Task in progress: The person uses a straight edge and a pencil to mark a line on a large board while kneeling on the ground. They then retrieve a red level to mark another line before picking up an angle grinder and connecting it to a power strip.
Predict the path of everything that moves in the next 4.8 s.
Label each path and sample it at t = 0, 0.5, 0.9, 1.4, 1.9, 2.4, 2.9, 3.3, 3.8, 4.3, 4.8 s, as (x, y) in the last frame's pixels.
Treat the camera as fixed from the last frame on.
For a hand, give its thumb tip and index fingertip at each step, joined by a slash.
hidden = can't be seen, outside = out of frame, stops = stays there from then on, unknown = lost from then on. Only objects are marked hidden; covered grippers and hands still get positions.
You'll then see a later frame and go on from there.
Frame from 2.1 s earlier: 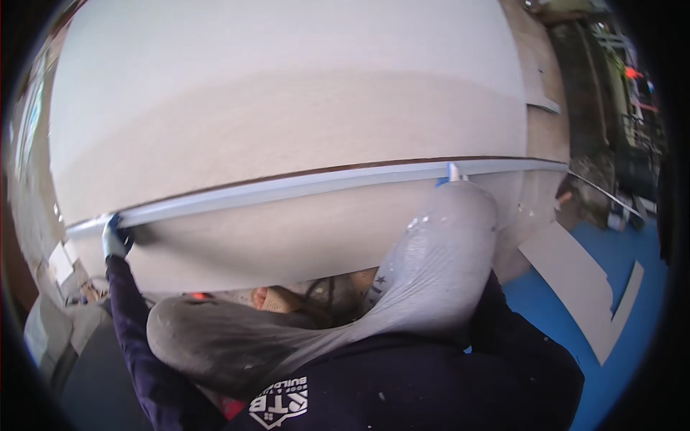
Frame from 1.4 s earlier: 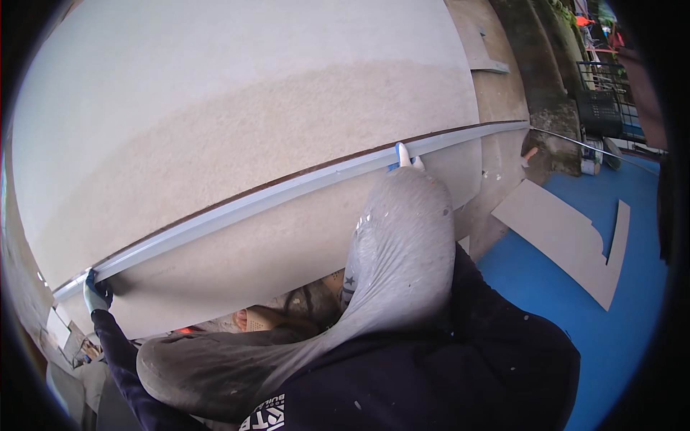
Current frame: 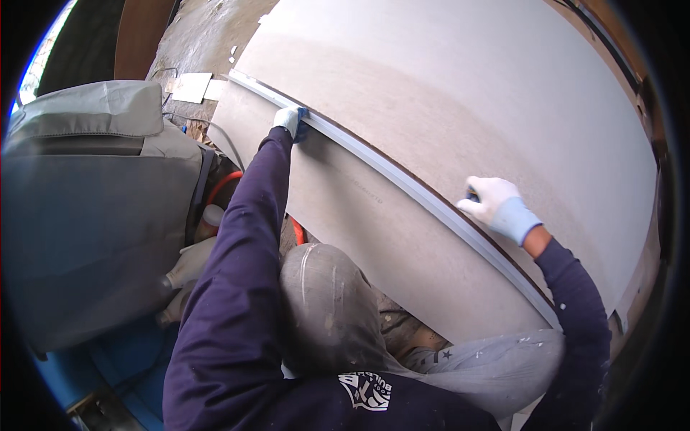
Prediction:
long metal straight edge: (415, 191) (406, 184) (403, 181) (401, 181) (413, 185) (412, 191) (418, 195) (404, 178) (399, 172) (397, 168) (398, 167)
yellow pencil: hidden (425, 178) (428, 178) (422, 171) hidden hidden hidden (432, 173) (441, 179) (449, 180) (447, 178)
left hand: (306, 109)/(306, 113) (306, 108)/(305, 112) (306, 108)/(306, 113) (303, 106)/(302, 113) (281, 183)/(283, 185) (224, 308)/(220, 299) (282, 171)/(278, 140) (299, 130)/(292, 100) (294, 118)/(299, 103) stops
right hand: (462, 204)/(474, 196) (420, 184)/(425, 177) (422, 183)/(425, 177) (421, 179)/(422, 173) (423, 176)/(425, 168) (415, 167)/(412, 162) (414, 170)/(415, 167) (425, 183)/(429, 177) (430, 188)/(439, 183) (436, 189)/(445, 183) (438, 186)/(448, 180)

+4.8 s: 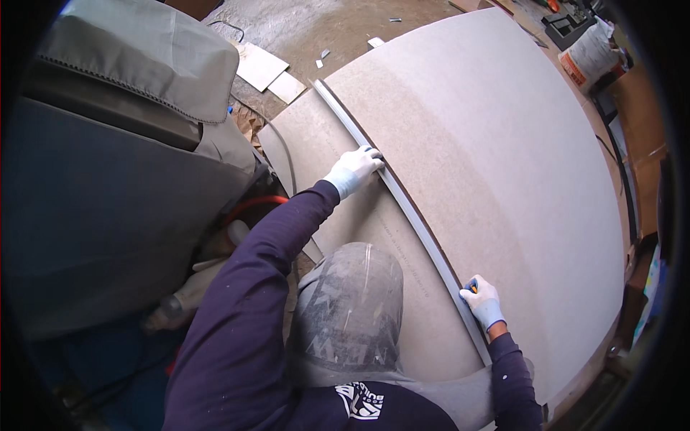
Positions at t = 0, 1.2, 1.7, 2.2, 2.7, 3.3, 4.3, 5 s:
long metal straight edge: (446, 270) (433, 241) (431, 236) (429, 230) (429, 242) (444, 270) (438, 295) (460, 323)
yellow pencil: (473, 289) (364, 76) (344, 79) (336, 79) (348, 105) (420, 195) (488, 333) (500, 357)
left hand: (373, 174)/(380, 166) (377, 178)/(383, 168) (378, 176)/(384, 168) (378, 174)/(383, 169) (374, 172)/(377, 168) (371, 169)/(382, 163) (360, 163)/(371, 153) (353, 155)/(363, 148)
right hand: (464, 292)/(472, 290) (359, 86)/(364, 85) (344, 77)/(344, 79) (338, 80)/(341, 80) (352, 105)/(353, 104) (426, 201)/(419, 194) (494, 345)/(490, 338) (490, 364)/(502, 360)

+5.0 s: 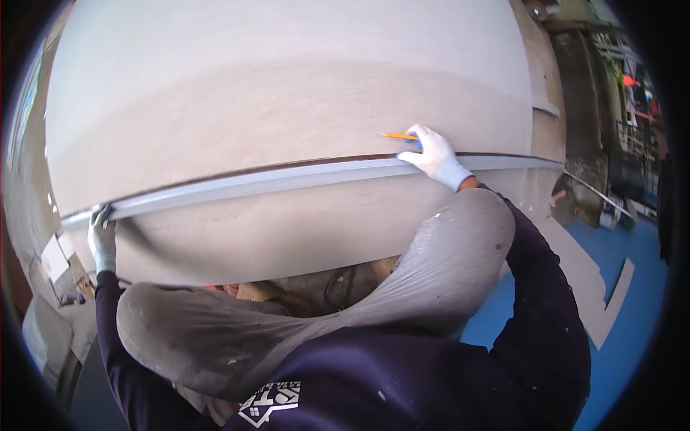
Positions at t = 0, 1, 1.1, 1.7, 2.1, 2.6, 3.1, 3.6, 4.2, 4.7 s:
long metal straight edge: (307, 176) (333, 172) (331, 172) (331, 171) (319, 171) (323, 172) (334, 173) stops
yellow pencil: (402, 137) (389, 139) (387, 138) (380, 140) (324, 154) (356, 153) (433, 150) (481, 152) (506, 153) (513, 155)
left hand: (109, 220)/(107, 208) (260, 211)/(254, 179) (296, 207)/(291, 180) (299, 182)/(300, 170) (298, 185)/(298, 173) (300, 183)/(299, 172) (292, 189)/(297, 170) (290, 188)/(294, 171) stops
right hand: (402, 155)/(410, 135) (396, 155)/(403, 135) (394, 155)/(402, 135) (391, 148)/(392, 130) (346, 152)/(332, 146) (379, 151)/(366, 148) (452, 153)/(440, 149) (496, 158)/(487, 152) (520, 158)/(512, 153) (525, 158)/(518, 154)

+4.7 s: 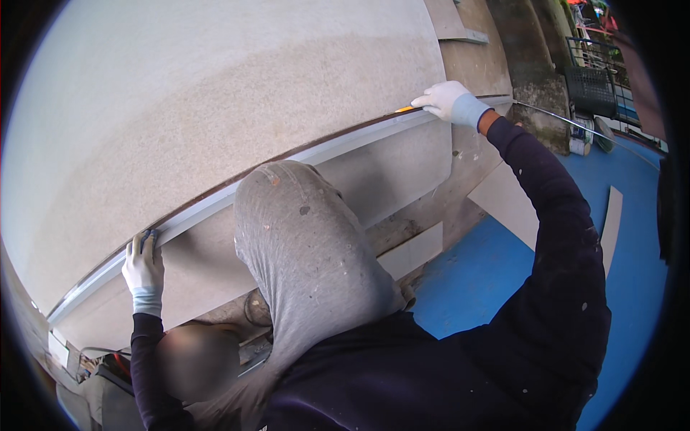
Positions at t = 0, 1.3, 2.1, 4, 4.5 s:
long metal straight edge: (194, 212) (188, 216) (178, 220) (157, 223) (152, 232)
yellow pencil: (409, 109) (311, 130) (179, 198) hidden (315, 149)
left hand: (155, 246)/(152, 233) (159, 245)/(155, 230) (161, 242)/(156, 229) (167, 239)/(164, 231) (167, 237)/(166, 229)
right hand: (426, 108)/(417, 106) (332, 127)/(322, 122) (194, 187)/(188, 188) (342, 131)/(345, 130) (331, 149)/(329, 140)

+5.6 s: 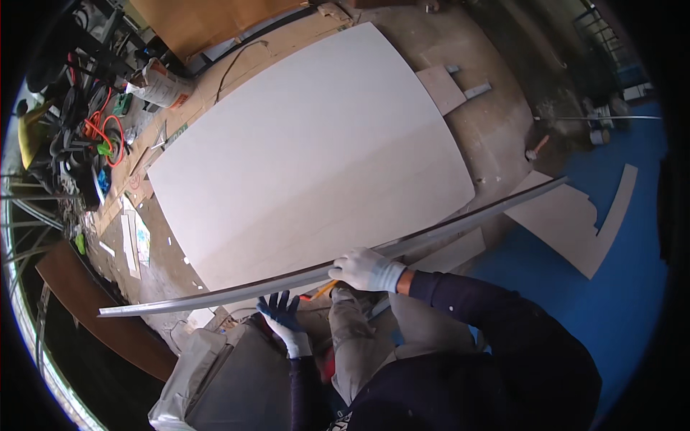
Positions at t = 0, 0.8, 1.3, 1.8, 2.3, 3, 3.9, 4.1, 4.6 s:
long metal straight edge: (323, 274) (326, 269) (330, 235) (345, 162) (373, 67) outside outside outside outside
yellow pencil: (325, 289) (278, 349) (506, 255) (539, 231) (550, 235) (593, 175) (569, 44) (563, 18) outside
left hand: (256, 305)/(261, 292) (208, 285)/(206, 274) (183, 242)/(188, 231) (163, 65)/(190, 67) unknown
right hand: (341, 279)/(339, 275) (295, 345)/(301, 336) (505, 259)/(505, 256) (539, 234)/(536, 236) (549, 235)/(546, 236) (592, 175)/(586, 177) (568, 40)/(563, 42) (563, 16)/(556, 16) outside

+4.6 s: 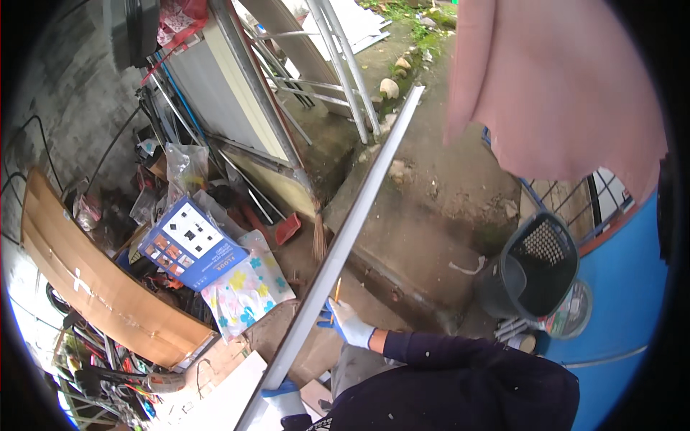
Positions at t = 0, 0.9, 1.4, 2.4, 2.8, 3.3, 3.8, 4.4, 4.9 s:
long metal straight edge: (302, 323) (356, 82) (389, 43) (413, 7) outside outside outside outside (370, 1)
yellow pencil: (337, 291) (381, 92) (412, 37) outside (483, 28) (472, 18) (462, 14) (448, 7) (457, 9)
left hand: (261, 377)/(263, 369) (311, 145)/(307, 155) (339, 121)/(332, 127) (395, 15)/(395, 20) outside/(392, 3) outside outside/(370, 2) (357, 7)/(356, 10) (394, 18)/(395, 21)
right hand: (328, 300)/(320, 301) (370, 88)/(364, 94) (404, 36)/(397, 39) outside/(427, 1) (480, 29)/(478, 31) (469, 19)/(469, 20) (459, 14)/(458, 17) (444, 7)/(445, 10) (455, 10)/(456, 12)

